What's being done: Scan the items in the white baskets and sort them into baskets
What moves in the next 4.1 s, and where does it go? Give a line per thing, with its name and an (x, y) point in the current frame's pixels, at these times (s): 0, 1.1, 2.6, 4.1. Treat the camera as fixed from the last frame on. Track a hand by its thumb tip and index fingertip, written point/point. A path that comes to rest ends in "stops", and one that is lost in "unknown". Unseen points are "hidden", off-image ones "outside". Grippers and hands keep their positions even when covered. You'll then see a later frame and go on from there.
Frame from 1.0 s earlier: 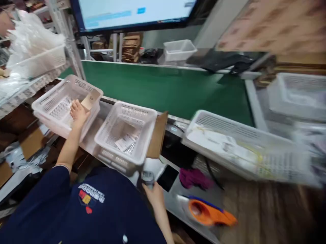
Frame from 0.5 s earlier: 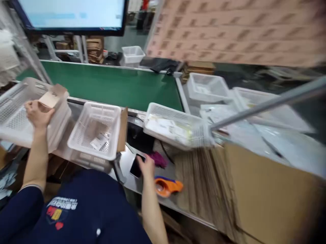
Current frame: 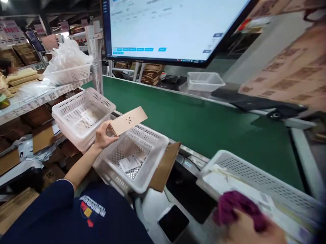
peach beauty product box: (128, 121) (152, 140) (133, 145) (128, 140)
purple cloth: (239, 209) (132, 137) (162, 146) (150, 148)
left hand: (119, 136)/(113, 121) (127, 152)/(127, 138) (111, 146)/(116, 135) (116, 139)/(122, 131)
right hand: (228, 199)/(232, 194) (133, 144)/(130, 137) (146, 158)/(159, 141) (138, 153)/(146, 140)

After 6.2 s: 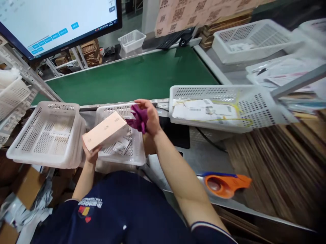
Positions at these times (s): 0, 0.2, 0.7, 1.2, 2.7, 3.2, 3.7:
peach beauty product box: (104, 131) (107, 132) (118, 131) (113, 132) hidden (115, 133) hidden
purple cloth: (138, 118) (129, 127) (137, 132) (128, 118) (124, 145) (123, 143) (132, 122)
left hand: (100, 146)/(91, 135) (95, 143)/(91, 129) (119, 142)/(106, 130) (114, 144)/(99, 134) unknown
right hand: (136, 109)/(131, 106) (118, 137)/(119, 120) (117, 126)/(121, 116) (127, 108)/(132, 118) (117, 149)/(110, 143) (120, 147)/(112, 140) (128, 124)/(128, 115)

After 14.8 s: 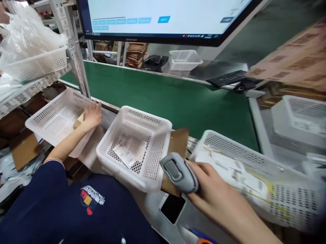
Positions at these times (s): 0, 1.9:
peach beauty product box: (81, 121) (136, 131)
left hand: (103, 118)/(100, 106) (116, 145)/(125, 148)

